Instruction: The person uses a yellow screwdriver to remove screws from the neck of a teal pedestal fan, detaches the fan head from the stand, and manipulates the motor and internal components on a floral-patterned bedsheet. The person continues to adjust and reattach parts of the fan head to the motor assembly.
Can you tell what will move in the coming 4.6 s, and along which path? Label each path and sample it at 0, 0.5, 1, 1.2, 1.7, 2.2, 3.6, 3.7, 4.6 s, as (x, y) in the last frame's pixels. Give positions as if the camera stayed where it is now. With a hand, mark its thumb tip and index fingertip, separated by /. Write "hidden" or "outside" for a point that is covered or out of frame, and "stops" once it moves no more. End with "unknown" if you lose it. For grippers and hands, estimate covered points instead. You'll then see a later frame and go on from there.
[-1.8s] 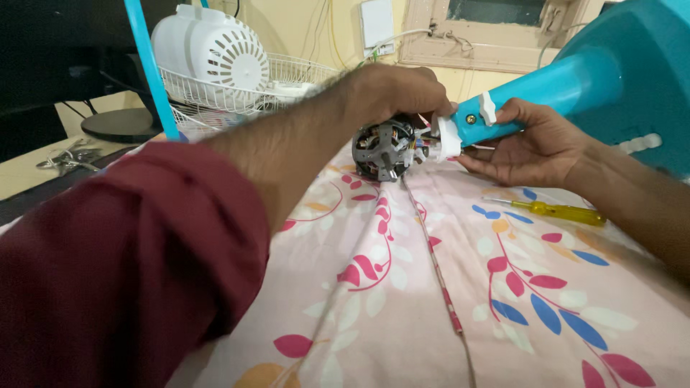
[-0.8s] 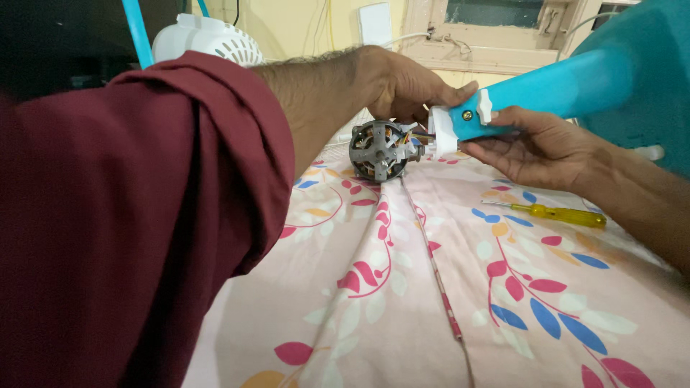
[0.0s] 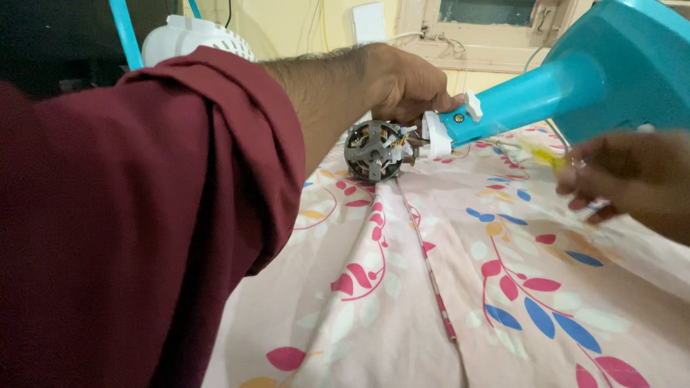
yellow screwdriver: (552, 160) (521, 109) (501, 88) (494, 74) (477, 77) (481, 74) (495, 87) (491, 87) (502, 77)
teal fan stand with base: (582, 84) (586, 63) (639, 51) (641, 60) (625, 67) (636, 75) (641, 61) (643, 66) (644, 47)
left hand: (464, 109)/(456, 121) (470, 106)/(461, 122) (456, 95)/(427, 90) (453, 94)/(421, 86) (465, 99)/(447, 103) (455, 95)/(444, 109) (453, 99)/(440, 101) (459, 99)/(437, 93) (455, 95)/(426, 91)
right hand: (553, 176)/(562, 172) (521, 112)/(532, 106) (494, 101)/(508, 82) (483, 79)/(494, 73) (480, 45)/(495, 54) (457, 51)/(505, 61) (484, 80)/(512, 102) (487, 71)/(518, 93) (481, 90)/(524, 85)

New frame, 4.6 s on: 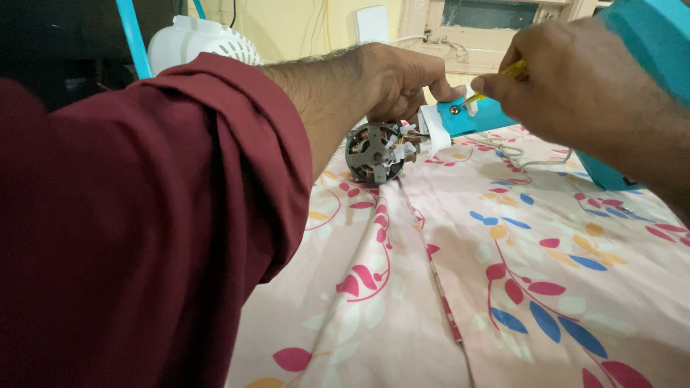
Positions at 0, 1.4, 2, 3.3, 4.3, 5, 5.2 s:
yellow screwdriver: (505, 78) (482, 82) (478, 89) (485, 84) (480, 82) (477, 85) (471, 107)
teal fan stand with base: (647, 48) (647, 45) (648, 72) (640, 75) (638, 70) (620, 88) (591, 108)
left hand: (457, 96)/(428, 92) (456, 97)/(441, 107) (447, 96)/(446, 102) (465, 101)/(451, 114) (459, 98)/(441, 111) (459, 101)/(448, 109) (445, 120)/(411, 131)
right hand: (484, 90)/(526, 86) (494, 51)/(525, 67) (468, 55)/(482, 77) (476, 41)/(489, 66) (490, 44)/(478, 77) (458, 53)/(493, 76) (459, 81)/(486, 94)

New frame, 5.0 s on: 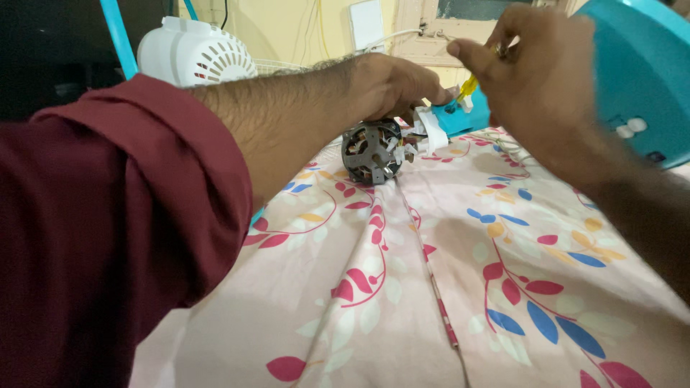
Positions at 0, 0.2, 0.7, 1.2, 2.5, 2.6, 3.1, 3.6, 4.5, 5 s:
yellow screwdriver: (472, 82) (466, 104) (484, 126) (480, 100) (459, 116) (460, 116) (469, 121) (493, 118) (478, 91) (479, 88)
teal fan stand with base: (617, 82) (588, 103) (563, 85) (583, 63) (528, 82) (528, 83) (534, 77) (544, 72) (568, 51) (574, 49)
metal fan motor: (373, 151) (375, 152) (381, 168) (375, 162) (374, 166) (374, 166) (381, 171) stops
left hand: (454, 98)/(444, 106) (441, 117)/(407, 129) (429, 173)/(418, 127) (405, 121)/(404, 85) (440, 162)/(406, 122) (438, 161)/(408, 115) (461, 155)/(413, 115) (456, 130)/(420, 108) (448, 139)/(411, 115) (449, 138)/(411, 109)
right hand: (453, 49)/(488, 72) (454, 78)/(482, 91) (464, 130)/(488, 126) (494, 107)/(497, 113) (464, 111)/(465, 140) (463, 111)/(467, 140) (468, 126)/(475, 140) (476, 121)/(493, 113) (464, 107)/(471, 89) (453, 102)/(483, 97)

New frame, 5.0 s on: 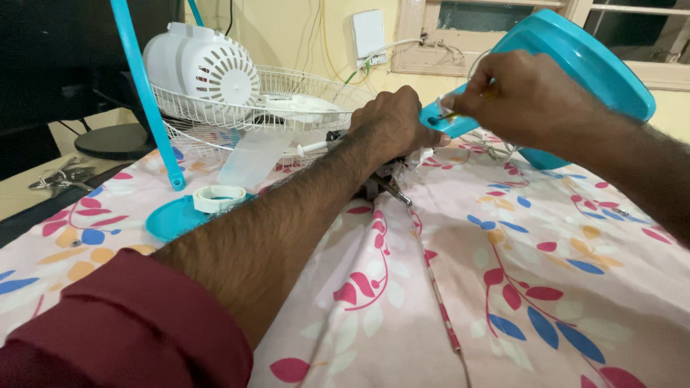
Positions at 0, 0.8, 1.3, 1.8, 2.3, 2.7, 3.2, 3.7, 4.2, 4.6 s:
yellow screwdriver: (474, 99) (463, 112) (479, 98) (480, 106) (477, 106) (465, 94) (469, 89) (463, 106) (462, 108) (484, 96)
teal fan stand with base: (566, 63) (564, 58) (582, 60) (560, 53) (557, 51) (581, 62) (543, 139) (545, 142) (546, 145) (543, 140)
right hand: (450, 113)/(479, 107) (462, 113)/(487, 103) (462, 111)/(486, 101) (473, 128)/(496, 105) (480, 120)/(490, 95) (459, 98)/(473, 84) (473, 92)/(486, 88) (464, 104)/(496, 101) (462, 97)/(483, 98) (467, 105)/(506, 99)

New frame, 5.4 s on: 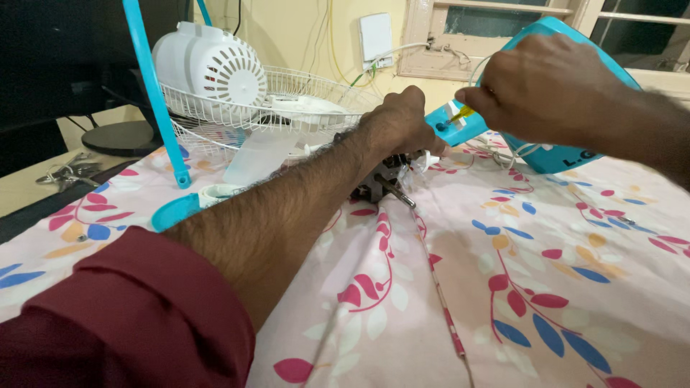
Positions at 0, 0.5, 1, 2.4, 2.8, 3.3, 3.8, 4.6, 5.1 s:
yellow screwdriver: (467, 111) (480, 120) (455, 120) (548, 113) (545, 117) (557, 123) (585, 119) (579, 131) (543, 159)
teal fan stand with base: (550, 151) (532, 72) (528, 63) (552, 106) (546, 108) (555, 114) (570, 106) (576, 119) (587, 117)
metal fan motor: (379, 178) (383, 175) (386, 176) (378, 175) (368, 166) (366, 168) (377, 169) (404, 165) (416, 149)
left hand: (443, 157)/(414, 116) (444, 151)/(416, 109) (443, 155)/(415, 113) (446, 151)/(416, 123) (421, 151)/(405, 132) (380, 193)/(361, 145) (390, 190)/(377, 132) (412, 96)/(407, 151) (419, 115)/(411, 142)
right hand: (468, 103)/(514, 117) (474, 128)/(492, 124) (467, 117)/(484, 125) (486, 115)/(499, 131) (485, 118)/(506, 132) (488, 121)/(509, 144) (503, 125)/(531, 122) (520, 117)/(523, 140) (526, 113)/(517, 134)

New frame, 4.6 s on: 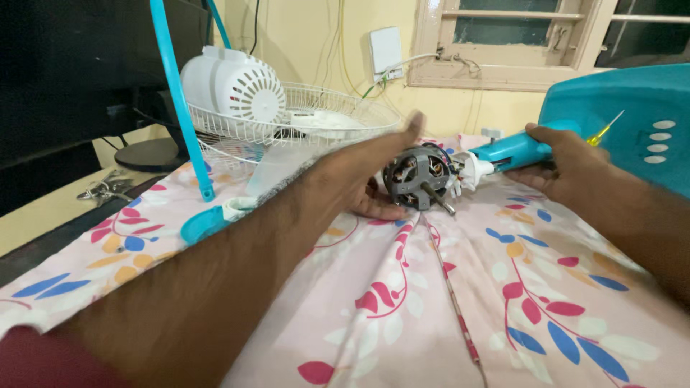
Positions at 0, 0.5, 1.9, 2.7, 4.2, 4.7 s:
yellow screwdriver: (595, 139) (560, 168) (508, 168) (562, 165) hidden hidden
teal fan stand with base: (591, 127) (603, 125) (595, 131) (595, 115) (650, 59) (660, 76)
metal fan motor: (418, 178) (430, 162) (436, 150) (434, 167) (461, 120) (444, 100)
left hand: (424, 113)/(421, 164) (432, 129)/(425, 155) (439, 128)/(422, 156) (456, 138)/(433, 168) (492, 111)/(452, 119) (473, 115)/(440, 88)
right hand: (534, 127)/(538, 150) (540, 123)/(532, 144) (501, 122)/(480, 146) (543, 135)/(533, 157) (631, 63)/(604, 118) (617, 46)/(586, 124)

